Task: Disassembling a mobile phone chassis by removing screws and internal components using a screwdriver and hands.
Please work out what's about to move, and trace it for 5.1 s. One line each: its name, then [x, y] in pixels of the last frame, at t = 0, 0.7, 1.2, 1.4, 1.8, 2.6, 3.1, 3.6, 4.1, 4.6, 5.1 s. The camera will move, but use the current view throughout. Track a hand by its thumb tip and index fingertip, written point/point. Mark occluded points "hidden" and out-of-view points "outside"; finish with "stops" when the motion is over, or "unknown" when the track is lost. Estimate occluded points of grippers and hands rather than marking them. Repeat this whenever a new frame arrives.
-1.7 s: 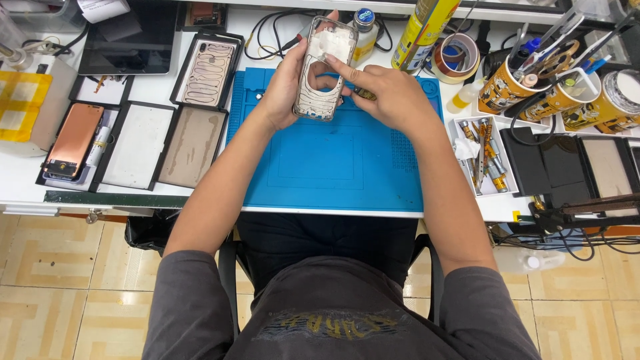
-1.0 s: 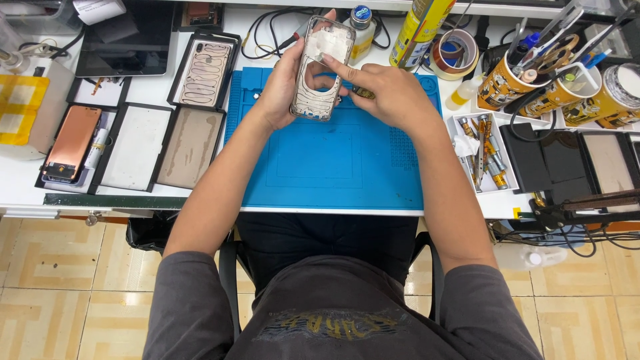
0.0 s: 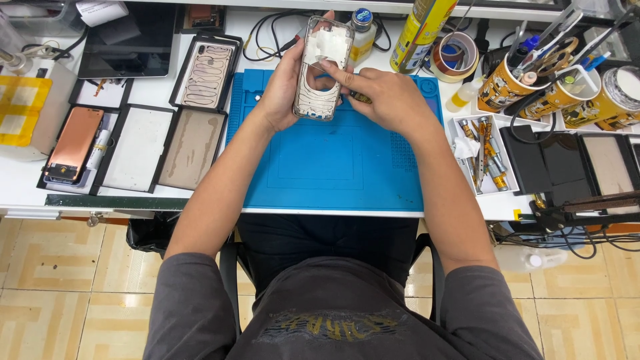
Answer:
metal phone chassis with round cutout: [323, 69] [321, 67] [320, 66] [320, 67] [319, 67] [324, 69] [330, 71] [330, 74] [329, 133] [312, 133] [312, 134]
black and gold electric screwdriver tool: [361, 96] [358, 99] [357, 97] [357, 96] [356, 95] [359, 92] [364, 91] [370, 84] [380, 96] [359, 112] [346, 121]
left hand: [305, 38]/[332, 17] [304, 36]/[330, 15] [301, 39]/[331, 21] [301, 39]/[330, 22] [301, 38]/[332, 24] [307, 37]/[334, 15] [311, 40]/[340, 19] [316, 40]/[340, 25] [344, 128]/[358, 111] [316, 127]/[312, 102] [327, 53]/[334, 58]
right hand: [350, 97]/[324, 64] [349, 101]/[321, 70] [345, 99]/[322, 62] [343, 97]/[323, 59] [343, 96]/[324, 57] [346, 92]/[327, 53] [346, 95]/[333, 48] [349, 87]/[342, 37] [349, 88]/[337, 55] [339, 104]/[333, 91] [324, 125]/[322, 106]

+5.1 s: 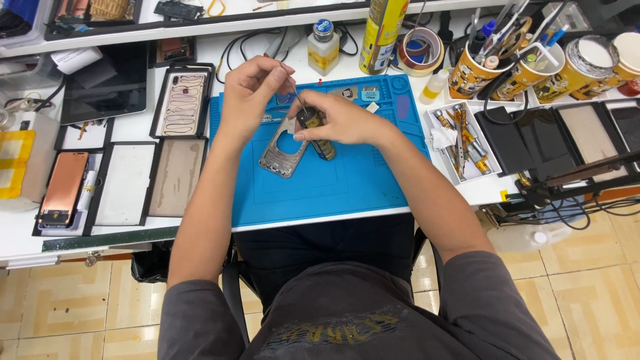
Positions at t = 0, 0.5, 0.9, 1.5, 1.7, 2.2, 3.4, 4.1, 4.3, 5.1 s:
black and gold electric screwdriver tool: [315, 130] [317, 129] [317, 128] [315, 146] [314, 148] [316, 140] [310, 141] [316, 139] [317, 140] [319, 145]
small metal razor blade: [372, 107] [370, 111] [366, 113] [365, 112] [366, 113] [370, 116] [341, 87] [311, 97] [313, 100] [311, 105]
left hand: [284, 69]/[292, 73] [283, 67]/[292, 72] [296, 75]/[291, 54] [320, 104]/[323, 102] [320, 110]/[322, 106] [318, 102]/[320, 99] [310, 98]/[309, 87] [320, 108]/[313, 98] [323, 113]/[316, 103] [321, 112]/[308, 116]
right hand: [295, 138]/[291, 119] [373, 117]/[376, 101] [367, 117]/[374, 99] [373, 119]/[372, 109] [374, 120]/[368, 112] [375, 120]/[370, 110] [346, 86]/[351, 82] [318, 98]/[313, 86] [322, 102]/[317, 92] [321, 102]/[313, 95]

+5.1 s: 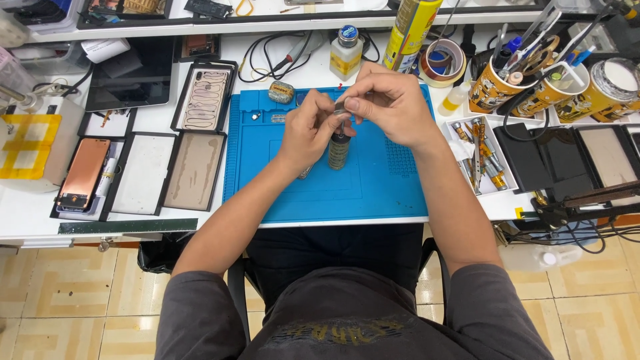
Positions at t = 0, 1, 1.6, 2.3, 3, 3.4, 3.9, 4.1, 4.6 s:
left hand: [345, 114]/[331, 118] [348, 112]/[338, 116] [350, 115]/[341, 117] [348, 112]/[339, 121] [349, 112]/[348, 106] [350, 113]/[338, 127] [350, 114]/[342, 122] [350, 115]/[340, 129] [351, 118]/[348, 130]

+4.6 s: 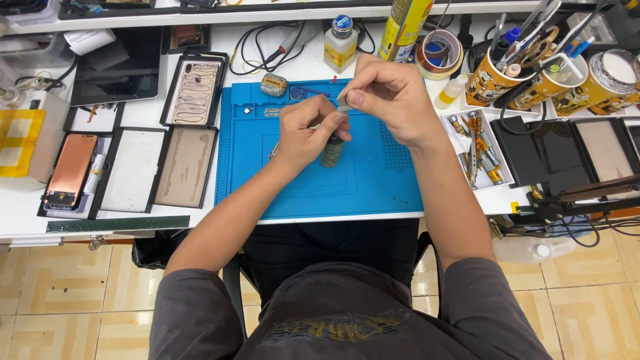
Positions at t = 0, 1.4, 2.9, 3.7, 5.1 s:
black and gold electric screwdriver tool: [332, 148] [316, 138] [332, 119] [332, 109] [328, 102]
left hand: [343, 113]/[341, 126] [329, 84]/[326, 80] [38, 188]/[82, 167] [249, 316]/[247, 332] [273, 115]/[263, 81]
right hand: [347, 95]/[343, 95] [342, 96]/[328, 83] [314, 120]/[309, 106] [316, 125]/[327, 100] [323, 110]/[319, 92]

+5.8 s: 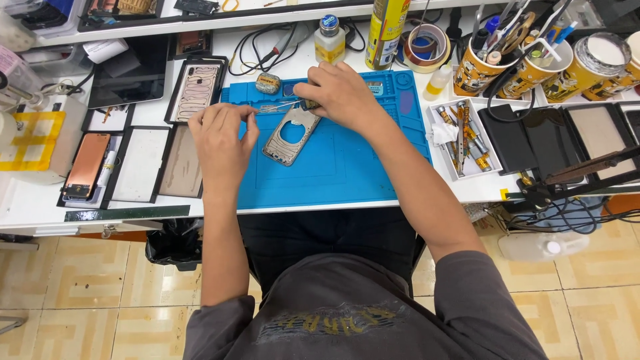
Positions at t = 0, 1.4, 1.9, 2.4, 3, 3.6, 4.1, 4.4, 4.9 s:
black and gold electric screwdriver tool: [312, 103] [336, 76] [345, 75] [339, 71] [339, 82] [334, 88] [336, 84] [341, 82] [336, 87]
left hand: [251, 114]/[251, 114] [266, 150]/[254, 136] [310, 139]/[293, 113] [342, 83]/[323, 76] [325, 68]/[324, 77] [304, 67]/[310, 77] [291, 56]/[305, 57] [269, 85]/[266, 84] [73, 92]/[114, 124]
right hand: [314, 107]/[305, 94] [316, 88]/[319, 73] [316, 81]/[325, 48] [324, 82]/[328, 28] [318, 90]/[317, 33] [310, 95]/[305, 39] [343, 63]/[318, 27] [361, 38]/[324, 22] [348, 48]/[318, 29]

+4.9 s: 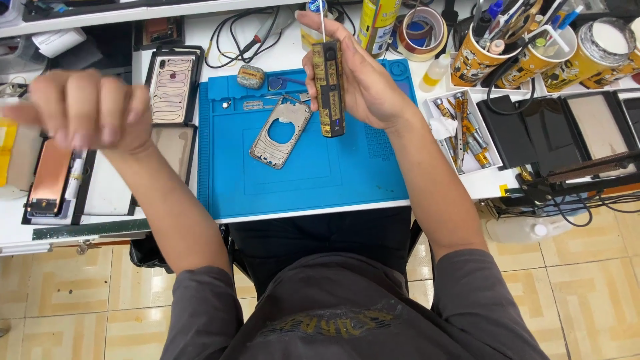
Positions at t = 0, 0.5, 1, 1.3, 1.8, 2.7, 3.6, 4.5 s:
black and gold electric screwdriver tool: [328, 86] [312, 98] [314, 97] [313, 97] [312, 97] [318, 94] stops
left hand: [1, 108]/[62, 145] [303, 76]/[276, 35] [301, 72]/[279, 40] [300, 71]/[278, 38] [300, 70]/[278, 42] [308, 84]/[286, 38] [314, 89]/[287, 35] [318, 96]/[292, 36]
right hand: [341, 41]/[305, 17] [317, 68]/[282, 28] [316, 70]/[287, 27] [313, 72]/[285, 26] [310, 71]/[287, 27] [325, 64]/[293, 20] [321, 63]/[291, 24] [318, 62]/[295, 24]

